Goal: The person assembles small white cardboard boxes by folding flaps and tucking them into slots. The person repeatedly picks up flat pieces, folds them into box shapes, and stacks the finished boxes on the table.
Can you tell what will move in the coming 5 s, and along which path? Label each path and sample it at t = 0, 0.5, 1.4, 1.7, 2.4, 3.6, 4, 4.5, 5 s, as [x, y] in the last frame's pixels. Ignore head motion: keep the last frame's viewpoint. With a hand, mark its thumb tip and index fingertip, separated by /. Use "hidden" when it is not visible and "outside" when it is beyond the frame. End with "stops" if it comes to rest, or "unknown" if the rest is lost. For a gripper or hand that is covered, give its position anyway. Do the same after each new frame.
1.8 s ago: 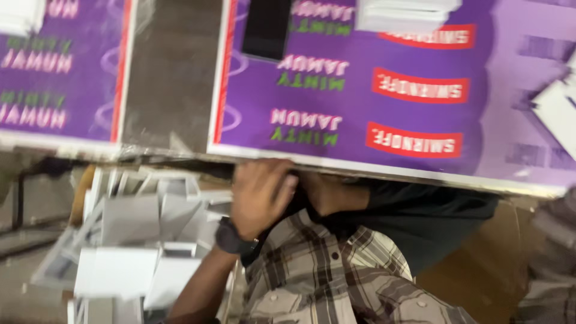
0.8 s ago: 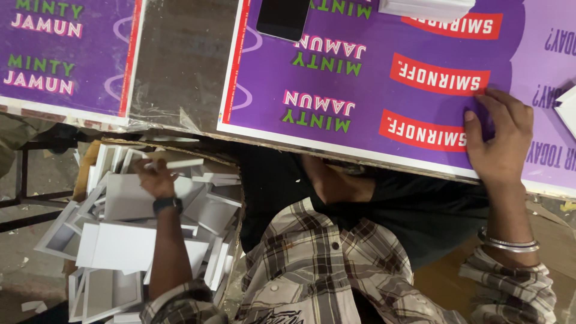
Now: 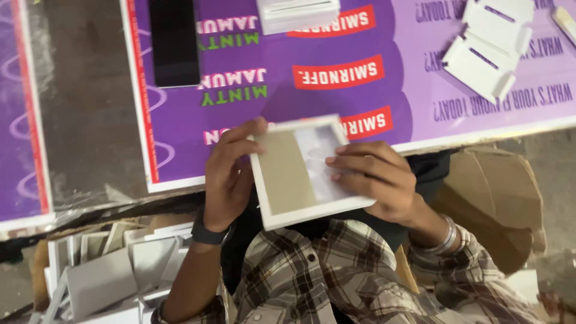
shallow white box tray: [306, 171] [335, 126] [299, 113] [300, 114] [307, 142] [303, 147] [301, 132] [299, 132] [303, 127]
white slotted cardboard insert: [480, 67] [480, 67] [479, 61] [380, 75] [307, 100] [299, 111] stops
left hand: [254, 158]/[257, 141] [287, 171]/[299, 135] [286, 159]/[287, 143] [301, 164]/[287, 122] [292, 159]/[289, 145] [292, 158]/[281, 147] [282, 160]/[286, 143] [294, 176]/[298, 139] [294, 179]/[283, 140]
right hand: [336, 190]/[332, 170] [345, 164]/[331, 147] [492, 77]/[497, 71] [401, 120]/[399, 113] [345, 145]/[342, 133] [346, 151]/[334, 135] [345, 154]/[335, 136] [335, 164]/[325, 129] [347, 144]/[338, 129]

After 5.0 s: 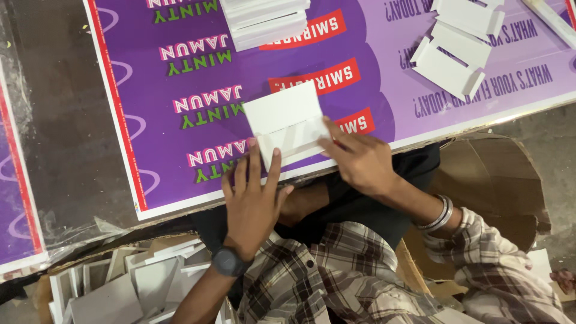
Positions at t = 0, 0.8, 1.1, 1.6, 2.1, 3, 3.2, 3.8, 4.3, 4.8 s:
shallow white box tray: [290, 137] [351, 25] stops
white slotted cardboard insert: [287, 121] [351, 14] stops
shallow white box tray: hidden hidden [102, 303] [100, 309] [114, 280] [300, 140] [273, 135] [281, 141] [266, 144] [285, 162]
white slotted cardboard insert: [452, 60] [452, 60] [452, 60] [452, 60] [452, 60] [452, 60] [452, 60] [323, 118] [293, 125] [278, 134]
left hand: [287, 188]/[272, 152] [172, 264]/[135, 264] [159, 263]/[125, 263] [145, 268]/[132, 264] [88, 303]/[85, 282] [278, 180]/[288, 162] [281, 178]/[287, 164] [296, 183]/[271, 135] [283, 177]/[276, 155] [277, 183]/[268, 169]
right hand: [335, 148]/[325, 135] [393, 41]/[398, 17] [453, 45]/[460, 26] [453, 59]/[458, 42] [417, 63]/[422, 51] [346, 145]/[341, 130] [385, 105]/[387, 84] [345, 145]/[342, 135] [330, 163]/[331, 143] [321, 169]/[316, 150]

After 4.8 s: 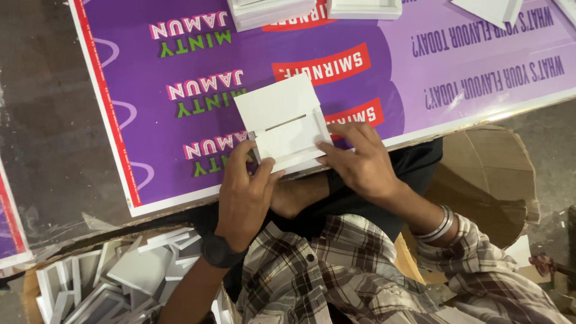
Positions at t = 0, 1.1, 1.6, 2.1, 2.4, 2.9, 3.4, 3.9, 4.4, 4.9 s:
shallow white box tray: [288, 153] [287, 141] [309, 127] outside [368, 3] stops
white slotted cardboard insert: [284, 124] [283, 123] [305, 114] outside outside outside outside outside outside hidden
shallow white box tray: [141, 268] [141, 268] [141, 268] [141, 266] [142, 267] [134, 283] [307, 161] [304, 120] [306, 117] [302, 159]
white slotted cardboard insert: [489, 10] [489, 10] [489, 10] [489, 10] [489, 10] [489, 10] [489, 10] [489, 10] [532, 17] [304, 117]
left hand: [278, 174]/[269, 160] [268, 180]/[275, 152] [256, 201]/[230, 170] [140, 265]/[123, 276] [144, 257]/[110, 271] [140, 274]/[121, 275] [244, 175]/[254, 148] [283, 173]/[281, 146] [279, 169]/[278, 141] [291, 168]/[271, 134]
right hand: [324, 160]/[320, 141] [323, 170]/[320, 138] [355, 144]/[347, 134] [387, 5]/outside [395, 14]/outside [423, 41]/[428, 26] [353, 180]/[337, 120] [356, 120]/[359, 101] [501, 0]/[493, 12] [326, 165]/[335, 122]

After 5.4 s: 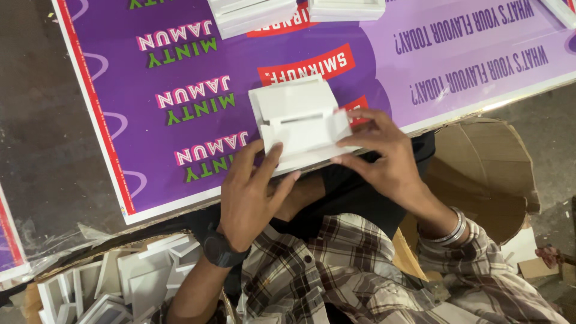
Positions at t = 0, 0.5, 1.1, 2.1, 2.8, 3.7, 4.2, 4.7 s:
shallow white box tray: [292, 148] [297, 152] [296, 152] [290, 135] [294, 137] outside outside outside
white slotted cardboard insert: [301, 121] [294, 114] [292, 116] [287, 117] [291, 118] outside outside outside
left hand: [292, 174]/[277, 145] [285, 165]/[276, 149] [286, 169]/[275, 155] [283, 167]/[278, 157] [286, 173]/[277, 146] [285, 190]/[273, 152] [38, 138]/outside outside
right hand: [336, 162]/[337, 139] [331, 154]/[330, 139] [331, 153]/[329, 138] [330, 154]/[323, 136] [326, 176]/[325, 128] [370, 7]/outside [393, 51]/[409, 27] [390, 69]/[401, 52]

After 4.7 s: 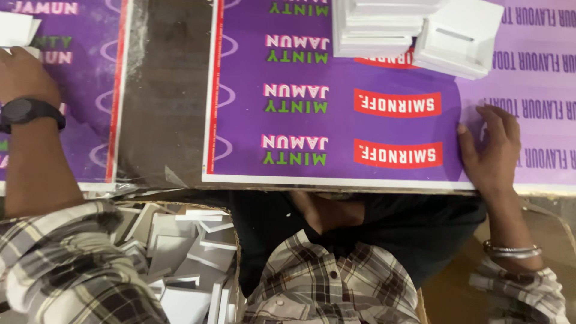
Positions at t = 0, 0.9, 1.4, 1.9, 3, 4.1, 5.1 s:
white slotted cardboard insert: [18, 31] [420, 152] [539, 125] [535, 122] [536, 125] [354, 136] [341, 141]
shallow white box tray: hidden hidden hidden [181, 280] [336, 128] [318, 148] [336, 168]
left hand: [52, 56]/[24, 46] [297, 242]/[294, 236] [215, 270]/[199, 260] [182, 262]/[176, 252] [317, 132]/[318, 113] [337, 189]/[326, 153] [328, 182]/[324, 168]
right hand: [464, 130]/[479, 117] [472, 172]/[464, 160] [565, 160]/[568, 137] [516, 151]/[523, 142] [521, 159]/[525, 150] [376, 181]/[385, 142] [377, 179]/[374, 164]

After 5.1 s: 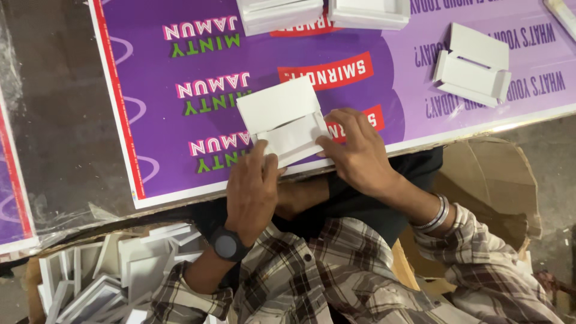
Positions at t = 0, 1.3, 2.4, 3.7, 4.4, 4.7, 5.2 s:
white slotted cardboard insert: [283, 121] [287, 123] [285, 124] outside stops
shallow white box tray: [288, 148] [292, 137] [288, 141] outside stops
shallow white box tray: hidden hidden hidden hidden [250, 161] [330, 142] [309, 114]
left hand: [280, 167]/[272, 154] [270, 168]/[275, 155] [268, 172]/[271, 159] [203, 290]/[187, 274] [198, 171]/[188, 151] [274, 175]/[282, 165] [299, 172]/[305, 138]
right hand: [328, 152]/[321, 137] [294, 121]/[278, 91] [318, 161]/[325, 146] [434, 29]/[446, 12] [360, 145]/[353, 121] [371, 144]/[363, 137] [323, 164]/[320, 151]

